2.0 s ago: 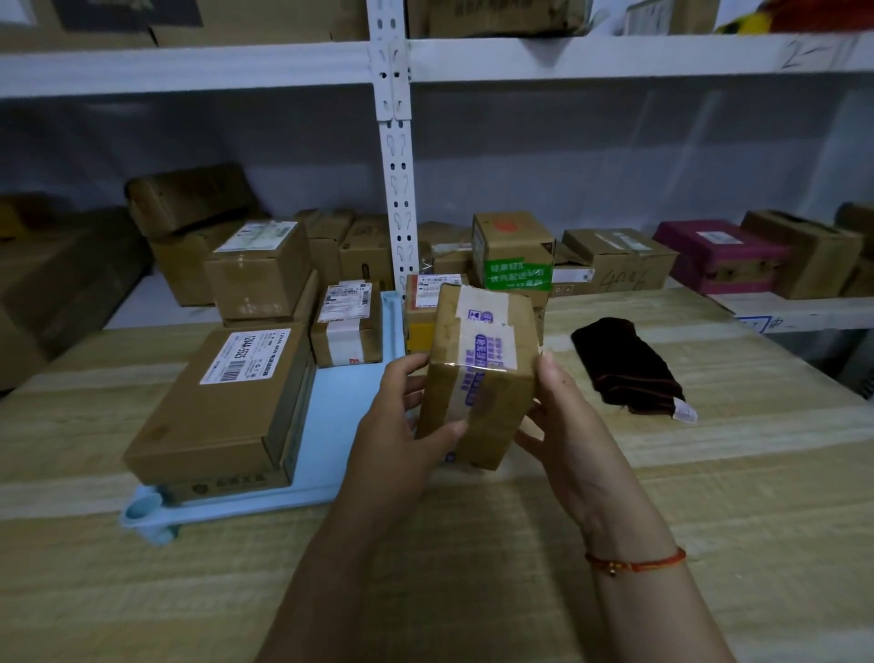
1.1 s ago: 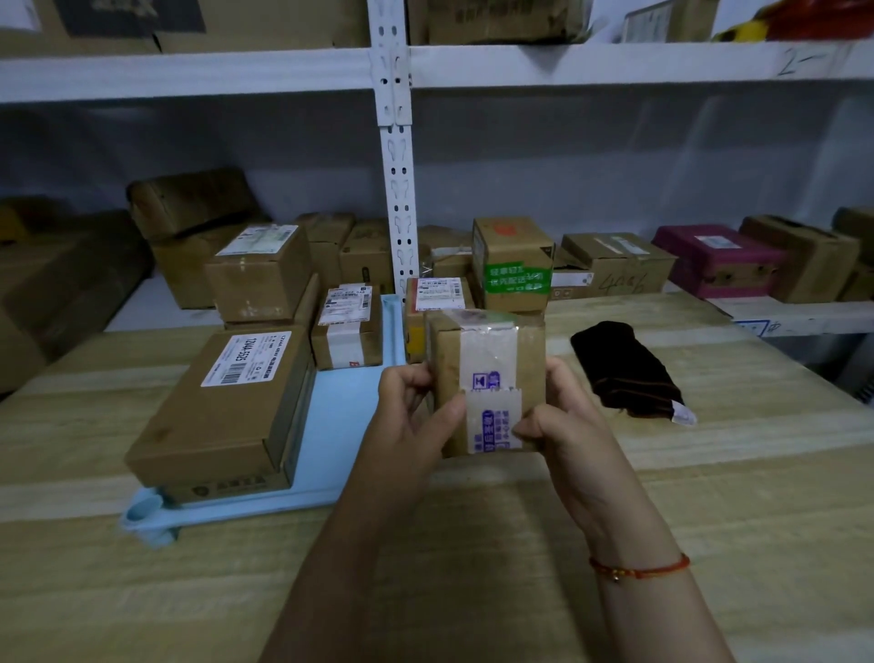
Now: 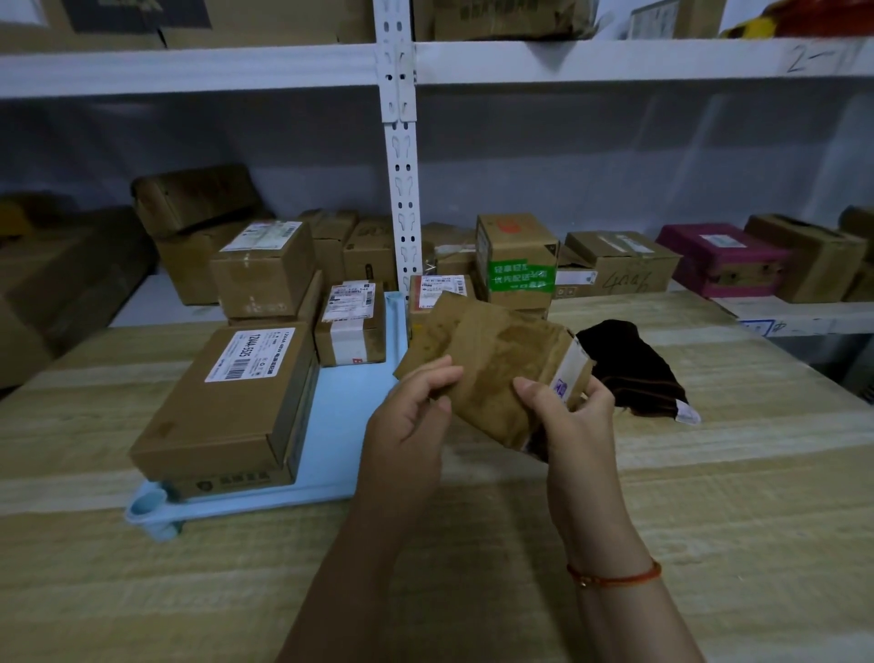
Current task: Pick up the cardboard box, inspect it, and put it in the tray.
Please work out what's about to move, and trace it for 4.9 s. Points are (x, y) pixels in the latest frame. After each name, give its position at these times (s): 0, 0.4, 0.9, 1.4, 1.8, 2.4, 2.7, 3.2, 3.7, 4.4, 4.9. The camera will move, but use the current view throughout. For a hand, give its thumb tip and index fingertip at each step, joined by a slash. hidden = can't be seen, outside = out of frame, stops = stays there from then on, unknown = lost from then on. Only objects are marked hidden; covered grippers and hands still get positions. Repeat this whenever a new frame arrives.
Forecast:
cardboard box with white and purple tape: (494, 372) (494, 373) (494, 366) (495, 372) (474, 380) (475, 359) (471, 351) (438, 346) (481, 353) (378, 289) (347, 275)
left hand: (445, 394)/(470, 365) (436, 382)/(421, 341) (431, 378)/(413, 344) (419, 374)/(417, 340) (409, 380)/(394, 338) (470, 394)/(444, 363) (474, 399)/(432, 347) (469, 374)/(389, 322) (421, 374)/(415, 355) (343, 320)/(352, 315) (338, 288)/(351, 279)
right hand: (511, 382)/(555, 363) (536, 384)/(541, 373) (557, 379)/(540, 369) (555, 390)/(539, 387) (547, 381)/(517, 392) (536, 380)/(478, 404) (525, 386)/(473, 413) (447, 434)/(492, 349) (516, 370)/(507, 371) (402, 273)/(402, 300) (370, 248)/(387, 280)

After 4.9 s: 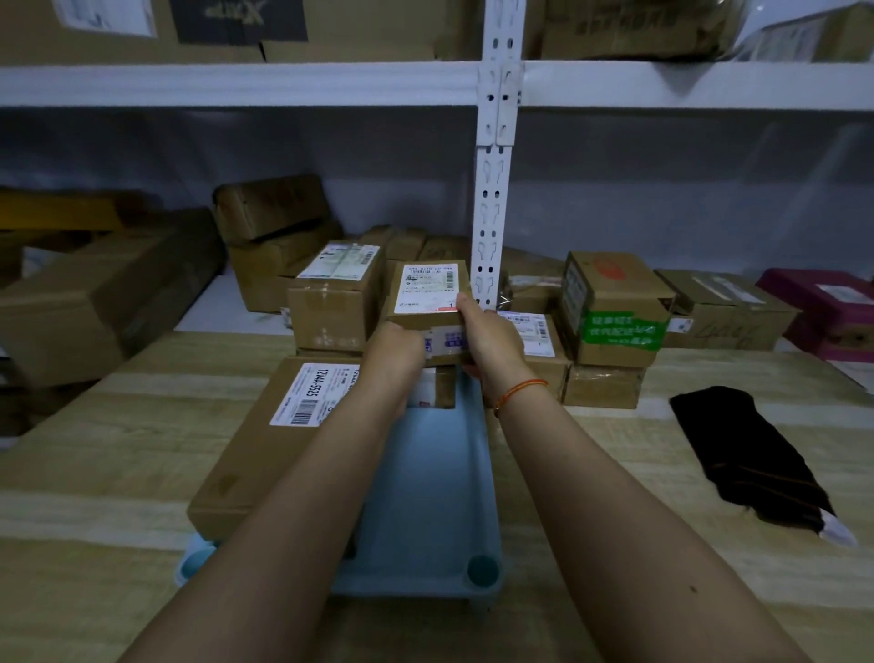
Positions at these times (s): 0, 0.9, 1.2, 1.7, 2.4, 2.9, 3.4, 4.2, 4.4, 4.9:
cardboard box with green tape: (615, 308) (615, 308) (615, 308) (624, 309) (681, 373) (636, 401) (623, 405) (616, 414) (603, 422) (604, 448)
left hand: (419, 332)/(434, 323) (471, 352)/(475, 348) (564, 339)/(557, 314) (596, 362)/(594, 316) (645, 432)/(682, 376) (589, 456)/(537, 415) (600, 484)/(560, 429) (559, 458)/(557, 421) (511, 453)/(531, 408) (514, 439)/(521, 392)
right hand: (456, 288)/(463, 316) (538, 314)/(509, 349) (658, 330)/(658, 334) (642, 317)/(650, 305) (700, 380)/(718, 415) (695, 481)/(650, 451) (694, 505)/(658, 441) (677, 489)/(642, 469) (676, 478)/(615, 458) (688, 467)/(581, 486)

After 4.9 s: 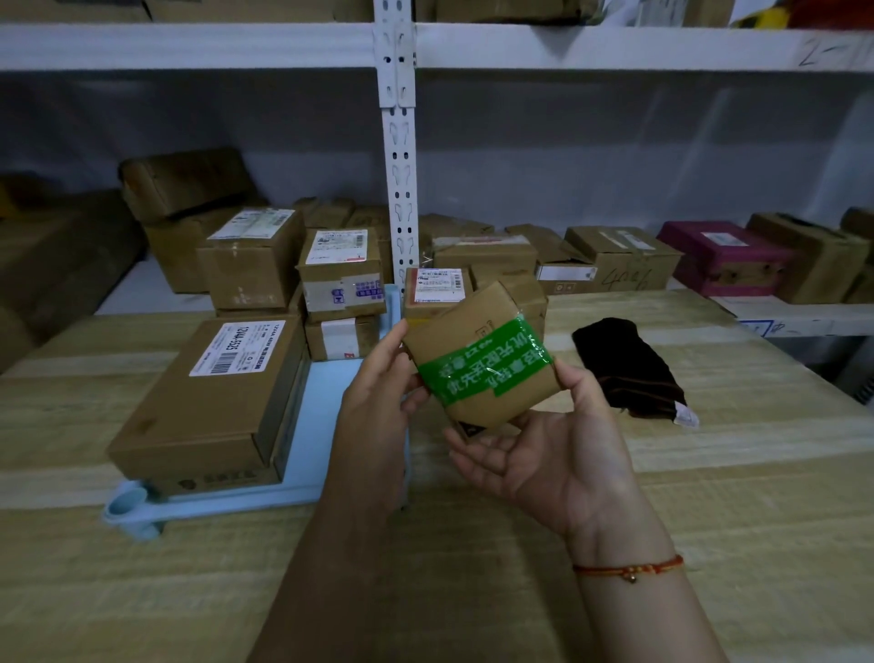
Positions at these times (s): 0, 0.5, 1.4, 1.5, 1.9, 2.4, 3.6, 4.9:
cardboard box with green tape: (483, 357) (474, 342) (491, 367) (502, 383) (495, 390) (485, 367) (494, 365) (475, 370)
left hand: (404, 353)/(411, 315) (405, 336)/(449, 346) (456, 425)/(438, 352) (459, 436)/(443, 354) (442, 431)/(452, 355) (428, 335)/(448, 333) (437, 380)/(455, 320) (437, 365)/(403, 321)
right hand: (542, 359)/(469, 392) (542, 371)/(467, 391) (538, 359)/(506, 360) (533, 370)/(512, 352) (519, 424)/(537, 338) (485, 447)/(540, 329) (557, 354)/(531, 360) (540, 437)/(531, 374)

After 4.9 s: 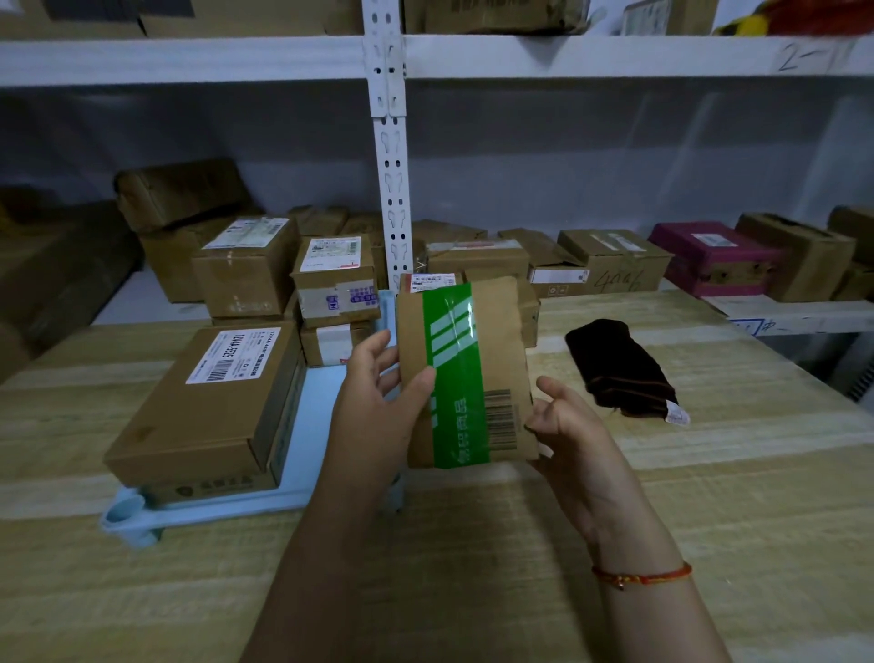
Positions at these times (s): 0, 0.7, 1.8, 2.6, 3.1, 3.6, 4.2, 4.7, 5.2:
cardboard box with green tape: (467, 372) (476, 384) (492, 370) (513, 358) (452, 345) (204, 344) (193, 334) stops
left hand: (429, 368)/(395, 326) (431, 345)/(426, 329) (431, 413)/(449, 344) (427, 383)/(438, 352) (379, 344)/(400, 338) (125, 323)/(138, 355) (115, 343)/(141, 350) (281, 282)/(267, 250) (432, 320)/(417, 290)
right hand: (530, 436)/(522, 375) (531, 397)/(506, 354) (552, 354)/(528, 360) (587, 376)/(550, 369) (512, 359)/(473, 346) (268, 317)/(243, 317) (239, 324)/(236, 326) (400, 299)/(380, 324) (482, 320)/(477, 325)

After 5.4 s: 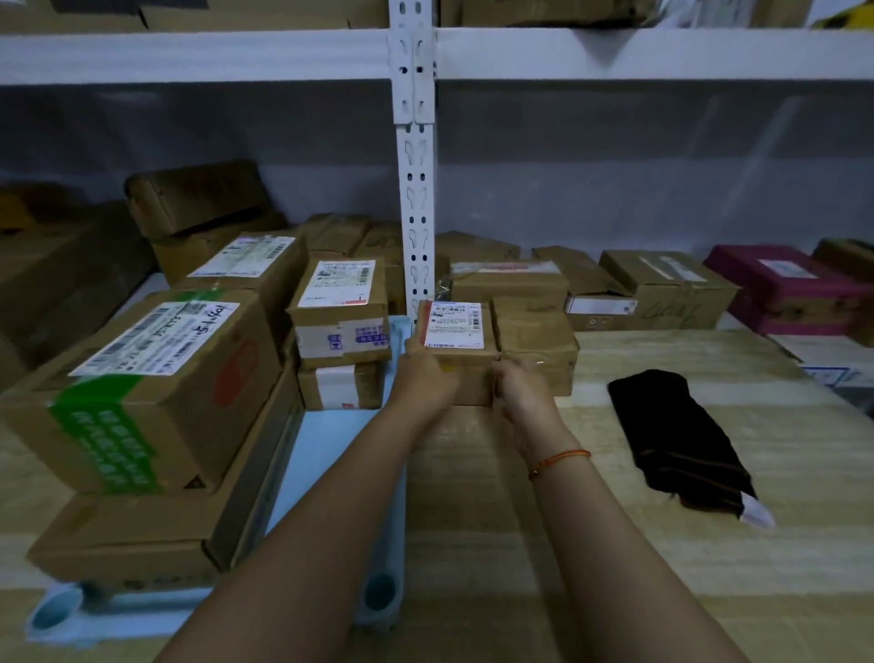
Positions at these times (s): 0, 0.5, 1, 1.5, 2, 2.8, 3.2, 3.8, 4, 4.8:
cardboard box with yellow tape and red print: (456, 350) (477, 369) (512, 451) (483, 479) (485, 460) (474, 457) (452, 449) (465, 463) (477, 458) (471, 497)
left hand: (460, 369)/(427, 340) (456, 377)/(451, 351) (455, 452)/(455, 448) (426, 476)/(405, 451) (440, 486)/(417, 432) (420, 480)/(403, 414) (408, 475)/(382, 410) (399, 473)/(383, 417) (423, 486)/(401, 425) (408, 472)/(420, 419)
right hand: (488, 365)/(483, 360) (519, 357)/(518, 371) (569, 436)/(588, 449) (557, 523)/(586, 482) (565, 527)/(583, 479) (525, 523)/(567, 487) (420, 556)/(526, 434) (504, 534)/(501, 464) (511, 544)/(503, 467) (567, 477)/(494, 486)

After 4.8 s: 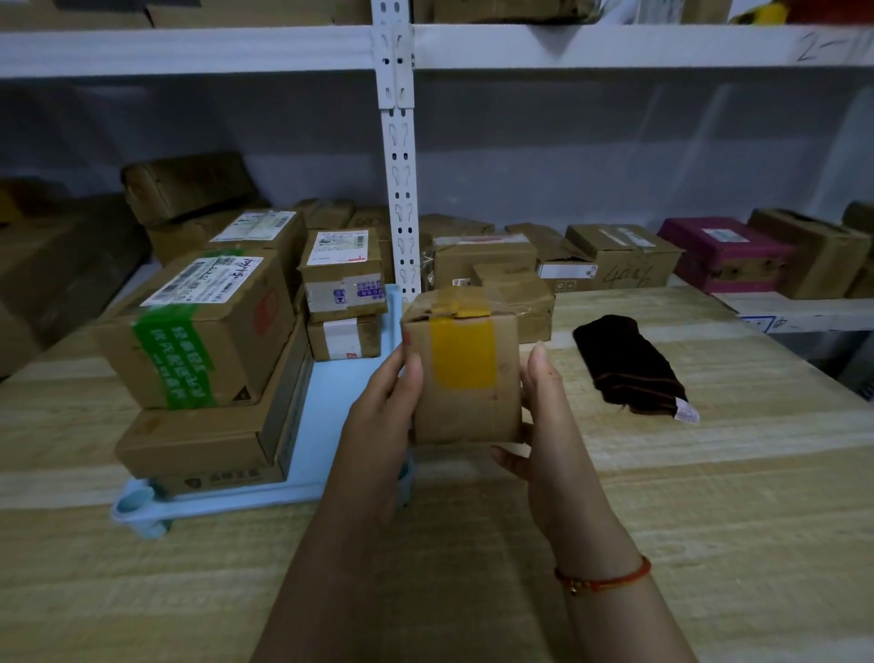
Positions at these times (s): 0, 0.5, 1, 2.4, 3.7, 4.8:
cardboard box with yellow tape and red print: (463, 366) (463, 344) (456, 335) (461, 371) (486, 370) (474, 342)
left hand: (416, 355)/(420, 330) (415, 358)/(424, 340) (418, 360)/(431, 349) (402, 355)/(415, 337) (441, 366)/(442, 362) (400, 352)/(423, 325)
right hand: (532, 359)/(479, 370) (515, 357)/(483, 336) (467, 397)/(502, 329) (486, 390)/(504, 320) (550, 370)/(491, 369) (524, 367)/(499, 359)

